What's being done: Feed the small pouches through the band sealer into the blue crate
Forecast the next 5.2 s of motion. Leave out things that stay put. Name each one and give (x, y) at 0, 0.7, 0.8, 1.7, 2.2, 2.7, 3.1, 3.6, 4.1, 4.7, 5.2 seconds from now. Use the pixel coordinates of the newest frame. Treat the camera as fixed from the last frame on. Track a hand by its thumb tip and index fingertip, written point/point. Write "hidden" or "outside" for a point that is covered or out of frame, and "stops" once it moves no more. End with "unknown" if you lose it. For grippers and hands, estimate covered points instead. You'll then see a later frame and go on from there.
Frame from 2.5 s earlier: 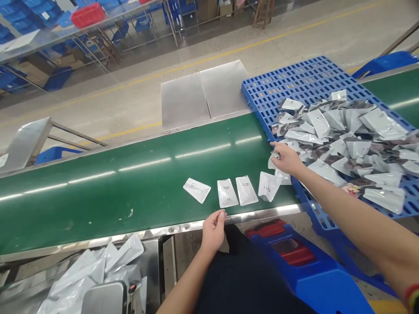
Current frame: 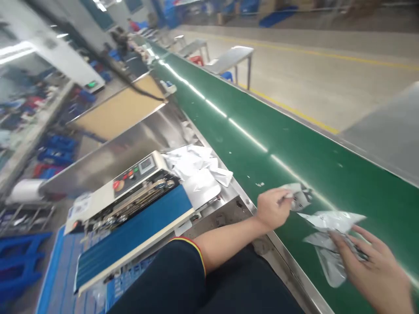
bunch of white pouches: (334, 240) (187, 159) (189, 158) (200, 201) (199, 197) (191, 204) (182, 211) (192, 204) (180, 208) hidden hidden
small white pouch: hidden hidden hidden (174, 200) (181, 192) (150, 212) (150, 212) (150, 212) (150, 212) hidden hidden
small white pouch: hidden hidden hidden hidden hidden hidden (162, 201) (176, 198) (147, 211) stops
left hand: (291, 199)/(297, 196) (176, 182)/(174, 177) (171, 192)/(174, 186) (163, 198)/(175, 196) (171, 188)/(181, 195) (146, 215)/(152, 211) (153, 201)/(173, 201) (170, 190)/(179, 196) (158, 211)/(157, 206) (169, 196)/(179, 194) (168, 194)/(171, 194)
right hand: (314, 221)/(310, 220) (177, 155)/(180, 146) (179, 154)/(183, 144) (183, 190)/(186, 188) (180, 189)/(188, 188) unknown

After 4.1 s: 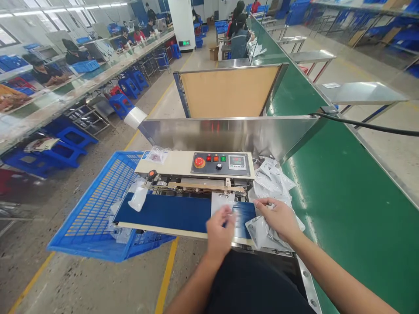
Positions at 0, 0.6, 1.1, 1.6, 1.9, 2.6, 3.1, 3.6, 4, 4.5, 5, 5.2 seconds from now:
small white pouch: hidden (267, 224) (247, 208) (212, 206) (212, 206) (212, 206) (212, 206) hidden hidden hidden hidden hidden
small white pouch: hidden hidden hidden (256, 210) (275, 222) (156, 183) (156, 183) (156, 183) (156, 183) (156, 183) hidden hidden
small white pouch: hidden hidden hidden hidden hidden (270, 167) (277, 207) (157, 185) stops
small white pouch: hidden hidden hidden hidden hidden hidden hidden (275, 170) (277, 181) (265, 215) (242, 204) (226, 205)
left hand: (239, 217)/(231, 206) (256, 210)/(261, 212) (237, 197)/(236, 197) (254, 216)/(253, 208) (257, 211)/(259, 217) (214, 204)/(212, 202) (258, 203)/(262, 215) (217, 199)/(217, 199) (256, 206)/(254, 197) (258, 206)/(262, 218) (234, 195)/(235, 205) (208, 203)/(208, 202)
right hand: (252, 200)/(254, 206) (266, 211)/(267, 217) unknown

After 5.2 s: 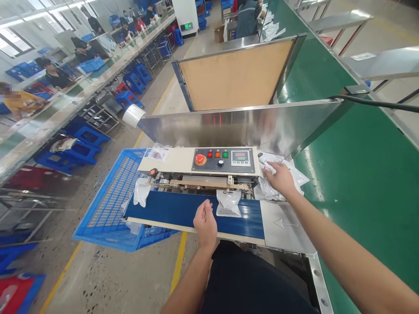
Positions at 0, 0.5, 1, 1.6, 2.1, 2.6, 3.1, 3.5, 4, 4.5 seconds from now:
small white pouch: (268, 166) (268, 214) (256, 208) (211, 202) (211, 202) (211, 202) (211, 202) hidden hidden hidden
small white pouch: hidden hidden hidden (271, 180) (270, 213) (242, 204) (205, 201) stops
small white pouch: hidden hidden hidden hidden hidden hidden (280, 187) (264, 214) (223, 204) (223, 204)
small white pouch: hidden hidden hidden hidden hidden hidden hidden hidden (270, 175) (269, 207)
left hand: (210, 202)/(211, 200) (263, 207)/(270, 214) (247, 196)/(247, 208) (237, 209)/(242, 207) (267, 208)/(268, 208) (235, 193)/(235, 197) (238, 207)/(240, 202) (255, 199)/(256, 209) (218, 207)/(218, 203) (264, 206)/(266, 198)
right hand: (264, 168)/(266, 166) (275, 212)/(267, 211) (266, 199)/(270, 208) (274, 180)/(278, 187) (273, 206)/(275, 205) (261, 185)/(263, 190) (285, 187)/(289, 194) (272, 199)/(278, 210) (271, 172)/(274, 176) (279, 209)/(274, 209)

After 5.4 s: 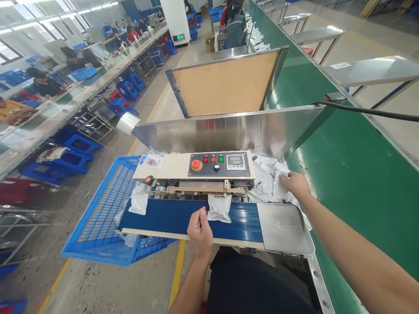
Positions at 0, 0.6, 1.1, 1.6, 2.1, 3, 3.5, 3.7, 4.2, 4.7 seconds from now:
small white pouch: hidden (265, 217) (240, 208) (205, 206) (205, 206) (205, 206) hidden hidden hidden hidden
small white pouch: hidden hidden hidden (296, 175) (290, 219) (179, 206) stops
small white pouch: hidden hidden hidden hidden hidden (267, 180) (267, 220) (252, 210) (217, 211) (217, 211)
small white pouch: hidden hidden hidden hidden hidden hidden hidden hidden (258, 165) (266, 211)
left hand: (204, 210)/(207, 207) (259, 207)/(262, 220) (229, 197)/(230, 201) (224, 214)/(227, 211) (263, 209)/(264, 223) (236, 215)/(238, 212) (256, 208)/(258, 223) (246, 199)/(247, 211) (206, 216)/(208, 212) (263, 214)/(265, 208)

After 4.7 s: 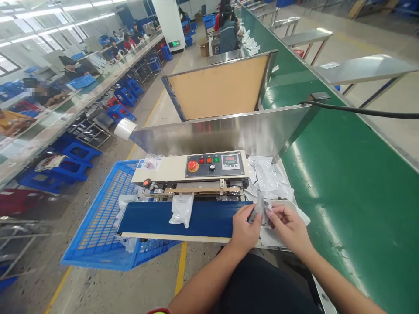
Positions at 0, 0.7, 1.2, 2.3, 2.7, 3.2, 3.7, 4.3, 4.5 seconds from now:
small white pouch: (260, 208) (239, 207) (203, 208) (203, 208) (203, 208) hidden hidden hidden hidden
small white pouch: hidden hidden (254, 168) (234, 207) (207, 207) (207, 207) (207, 207) (207, 207) hidden
small white pouch: hidden hidden hidden hidden hidden (269, 195) (258, 208) (218, 207) (218, 207)
left hand: (259, 211)/(260, 206) (229, 196)/(230, 199) (210, 216)/(215, 214) (223, 199)/(225, 201) (201, 218)/(206, 216) (248, 211)/(246, 201) (244, 199)/(246, 215) (206, 211)/(208, 208) (232, 209)/(233, 203)
right hand: (271, 208)/(272, 211) (253, 185)/(254, 191) (254, 163)/(257, 167) (249, 187)/(250, 186) (247, 164)/(245, 162) (280, 200)/(281, 206) (266, 202)/(266, 208) (263, 172)/(265, 173) (267, 178)/(272, 180)

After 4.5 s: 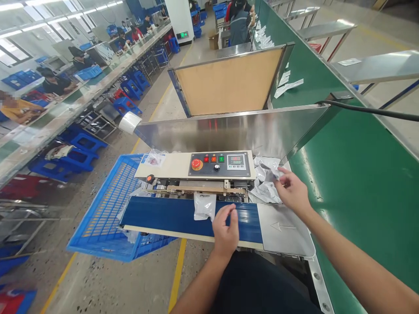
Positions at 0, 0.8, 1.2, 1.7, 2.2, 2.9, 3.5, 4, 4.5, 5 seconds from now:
small white pouch: (270, 172) (250, 212) (219, 207) (219, 207) (219, 207) (219, 207) hidden hidden hidden hidden
small white pouch: hidden hidden (264, 186) (274, 213) (254, 212) (201, 206) (201, 206) (201, 206) (201, 206) hidden
small white pouch: hidden hidden hidden hidden hidden (270, 191) (257, 214) (222, 207) stops
small white pouch: hidden hidden hidden hidden hidden hidden hidden (266, 179) (276, 182) (264, 212)
left hand: (235, 211)/(236, 205) (241, 198)/(243, 209) (208, 212)/(213, 210) (264, 211)/(271, 221) (245, 199)/(247, 209) (241, 214)/(243, 209) (250, 199)/(247, 213) (203, 203)/(205, 209) (239, 214)/(244, 214) (254, 201)/(251, 206)
right hand: (273, 181)/(278, 183) (256, 199)/(259, 208) (266, 185)/(270, 187) (283, 212)/(279, 207) (260, 201)/(265, 209) (275, 193)/(282, 198) (263, 200)/(268, 209) (270, 176)/(272, 178) (279, 175)/(279, 176) (274, 203)/(276, 210)

